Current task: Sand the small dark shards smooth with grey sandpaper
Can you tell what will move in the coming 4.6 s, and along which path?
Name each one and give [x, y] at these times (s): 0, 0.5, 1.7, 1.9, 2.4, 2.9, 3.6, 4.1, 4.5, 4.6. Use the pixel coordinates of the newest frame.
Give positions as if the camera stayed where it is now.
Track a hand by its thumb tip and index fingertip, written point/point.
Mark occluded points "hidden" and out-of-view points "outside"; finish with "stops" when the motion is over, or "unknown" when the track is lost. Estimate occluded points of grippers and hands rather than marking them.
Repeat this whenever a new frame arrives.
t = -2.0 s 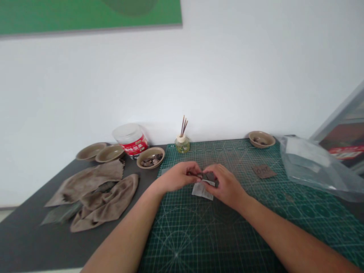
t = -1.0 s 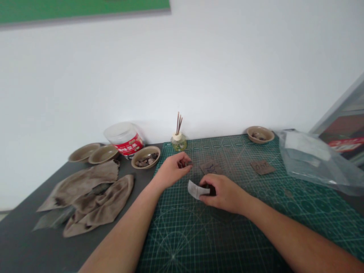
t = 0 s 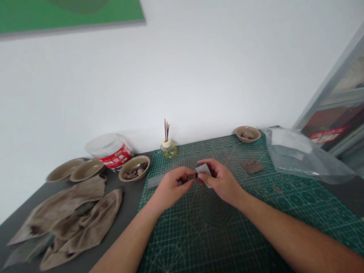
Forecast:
square grey sandpaper piece: [204, 171] [204, 172] [206, 175] [206, 175] [209, 171] [206, 174] [203, 174] [204, 173] [211, 167] [209, 168]
left hand: [194, 180]/[197, 176] [196, 181]/[193, 184] [198, 182]/[198, 182] [200, 184]/[198, 185] [193, 174]/[192, 171] [197, 178]/[196, 176] [193, 180]/[195, 183] [193, 181]/[196, 184] [192, 176]/[194, 176] [191, 175]/[193, 172]
right hand: [200, 176]/[199, 165] [200, 177]/[200, 173] [201, 175]/[202, 175] [203, 172]/[204, 173] [205, 167]/[206, 168] [202, 173]/[202, 173] [201, 172]/[199, 174] [201, 173]/[199, 175] [206, 166]/[210, 161] [203, 170]/[209, 164]

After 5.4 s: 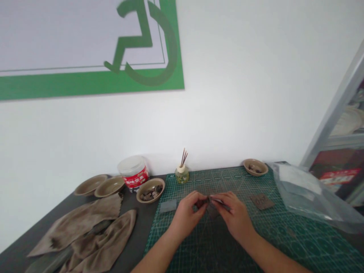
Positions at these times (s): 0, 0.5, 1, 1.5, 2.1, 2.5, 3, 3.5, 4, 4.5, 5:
square grey sandpaper piece: [215, 201] [206, 199] [207, 197] [205, 204] [209, 202] [217, 213] [218, 209] [220, 207] [230, 206] [222, 211] [216, 206]
small dark shard: [206, 200] [203, 201] [204, 199] [201, 200] [205, 202] [213, 210] [213, 211] [215, 207] [210, 204] [213, 211] [212, 209]
left hand: [205, 205]/[207, 205] [203, 207]/[202, 210] [204, 202]/[202, 208] [203, 202]/[200, 206] [204, 206]/[203, 210] [213, 216]/[212, 220] [217, 216]/[214, 215] [218, 212]/[213, 212] [213, 210]/[209, 200] [217, 217]/[214, 218] [214, 216]/[212, 217]
right hand: [215, 203]/[210, 198] [218, 209]/[204, 198] [219, 209]/[204, 197] [217, 210]/[203, 196] [218, 208]/[204, 197] [225, 217]/[210, 205] [225, 217]/[212, 205] [226, 215]/[217, 202] [232, 204]/[232, 201] [225, 214]/[219, 208] [225, 221]/[213, 208]

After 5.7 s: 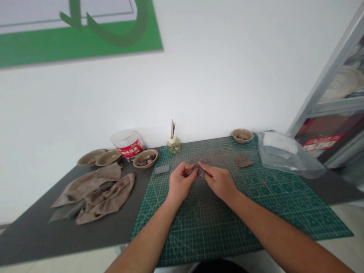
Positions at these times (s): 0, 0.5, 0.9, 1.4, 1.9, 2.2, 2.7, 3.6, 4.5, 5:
square grey sandpaper piece: [199, 168] [198, 181] [200, 187] [201, 186] [195, 188] stops
small dark shard: [195, 168] [185, 163] [195, 173] [203, 174] [198, 190] [196, 189] [198, 185] [199, 183] [198, 190] [200, 187]
left hand: [199, 171]/[194, 173] [187, 165]/[182, 165] [195, 176]/[190, 179] [203, 197]/[199, 180] [194, 195]/[196, 189] [193, 196]/[195, 186] stops
right hand: [206, 174]/[197, 164] [199, 181]/[196, 169] [200, 183]/[197, 171] [204, 180]/[202, 175] [199, 194]/[200, 194] [198, 194]/[200, 195] [198, 192]/[201, 193] stops

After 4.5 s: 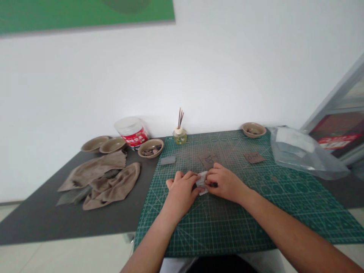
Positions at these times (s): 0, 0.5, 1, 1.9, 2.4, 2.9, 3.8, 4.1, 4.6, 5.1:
square grey sandpaper piece: [202, 183] [202, 182] [205, 183] [203, 182] [205, 176] [190, 154] [185, 158] stops
narrow grey sandpaper piece: [168, 160] [168, 160] [168, 160] [168, 160] [168, 160] [165, 159] [160, 158] [200, 170] [211, 165] [213, 161]
small dark shard: [206, 183] [208, 180] [208, 174] [217, 160] [222, 156] [224, 155] [222, 157] [219, 160] [214, 160] [204, 158]
left hand: [202, 189]/[202, 180] [202, 188]/[202, 179] [202, 189]/[202, 180] [202, 191]/[204, 169] [201, 183]/[200, 180] [185, 158]/[189, 156] [165, 162]/[162, 163] [204, 170]/[201, 170] [214, 163]/[214, 166] [206, 158]/[205, 160]
right hand: [205, 184]/[209, 186] [205, 184]/[209, 186] [207, 178]/[209, 180] [219, 161]/[219, 161] [224, 157]/[225, 157] [224, 157]/[225, 154] [222, 160]/[222, 155] [220, 164]/[218, 159] [216, 167]/[213, 162] [214, 167]/[214, 164]

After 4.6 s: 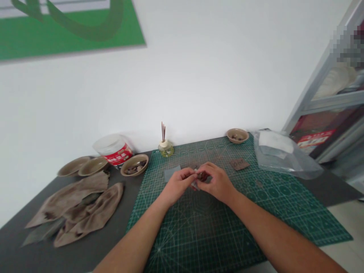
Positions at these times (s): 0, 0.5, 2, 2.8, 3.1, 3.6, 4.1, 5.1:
narrow grey sandpaper piece: [196, 179] [197, 174] [195, 173] [195, 173] [195, 173] stops
small dark shard: [197, 174] [187, 172] [193, 175] stops
left hand: [198, 177]/[198, 180] [189, 172]/[189, 175] [194, 179]/[191, 182] [192, 177]/[190, 180] [194, 179]/[191, 182] stops
right hand: [199, 181]/[196, 176] [198, 181]/[198, 177] [198, 178]/[192, 174] [198, 178]/[192, 172] [198, 177]/[192, 172] [199, 176]/[193, 171] [198, 176]/[192, 172] [201, 174]/[195, 170]

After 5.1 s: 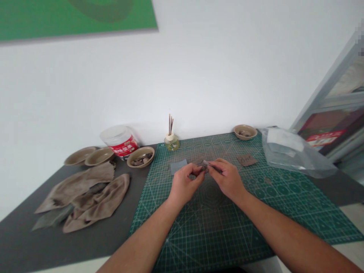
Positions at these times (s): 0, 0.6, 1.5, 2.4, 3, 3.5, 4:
narrow grey sandpaper piece: [206, 165] [211, 159] [206, 163] [203, 164] [205, 164] [213, 163] [212, 163]
left hand: [203, 173]/[201, 175] [204, 169]/[199, 165] [203, 173]/[198, 176] [204, 175]/[199, 179] [204, 174]/[200, 177] [200, 170]/[196, 170] [202, 170]/[200, 166]
right hand: [210, 167]/[204, 163] [209, 165]/[210, 156] [207, 168]/[203, 169] [206, 168]/[201, 171] [207, 168]/[204, 174] [212, 166]/[214, 155] [210, 167]/[210, 164]

